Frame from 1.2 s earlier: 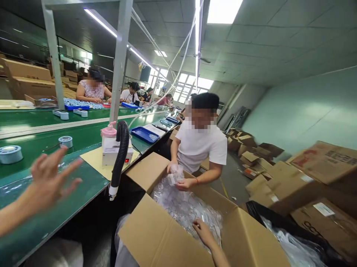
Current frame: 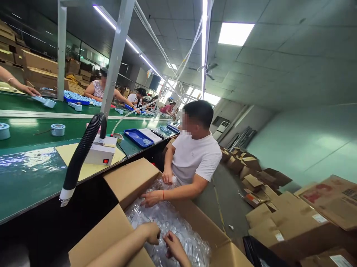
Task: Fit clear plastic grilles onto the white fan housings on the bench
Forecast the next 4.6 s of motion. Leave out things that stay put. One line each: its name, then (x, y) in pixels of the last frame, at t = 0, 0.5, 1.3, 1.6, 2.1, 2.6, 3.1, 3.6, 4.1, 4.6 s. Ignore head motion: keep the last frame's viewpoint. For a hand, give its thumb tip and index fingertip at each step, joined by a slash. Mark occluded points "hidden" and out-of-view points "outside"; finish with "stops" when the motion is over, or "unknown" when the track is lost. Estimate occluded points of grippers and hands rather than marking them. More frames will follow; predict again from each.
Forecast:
left hand: (158, 248)/(157, 242) (162, 245)/(159, 241) (160, 248)/(156, 245) (159, 250)/(156, 246) (156, 254)/(152, 251) stops
right hand: (159, 234)/(166, 240) (158, 235)/(166, 241) (157, 235)/(166, 242) (158, 236)/(166, 242) (162, 247)/(165, 254) (165, 239)/(167, 244) (170, 233)/(170, 232) (173, 231)/(174, 237) (165, 219)/(164, 221) (166, 226)/(167, 224)

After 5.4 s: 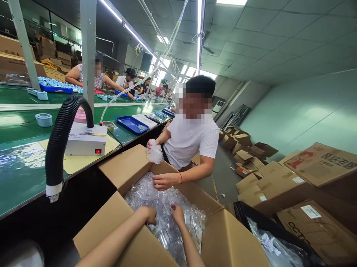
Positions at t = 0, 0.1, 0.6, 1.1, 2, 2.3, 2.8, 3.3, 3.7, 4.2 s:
left hand: (156, 229)/(152, 226) (156, 228)/(152, 226) (158, 227)/(155, 224) (162, 221)/(160, 218) (162, 218)/(162, 211) (163, 205)/(164, 194) (163, 208)/(160, 204) (162, 212)/(160, 207) (162, 219)/(160, 216) (159, 223)/(157, 220)
right hand: (168, 204)/(169, 206) (169, 203)/(170, 207) (172, 195)/(174, 199) (174, 192)/(175, 197) (169, 192)/(168, 195) (159, 198)/(157, 200) (176, 202)/(178, 206) (171, 204)/(173, 205) (173, 206)/(175, 206) (182, 201)/(185, 198)

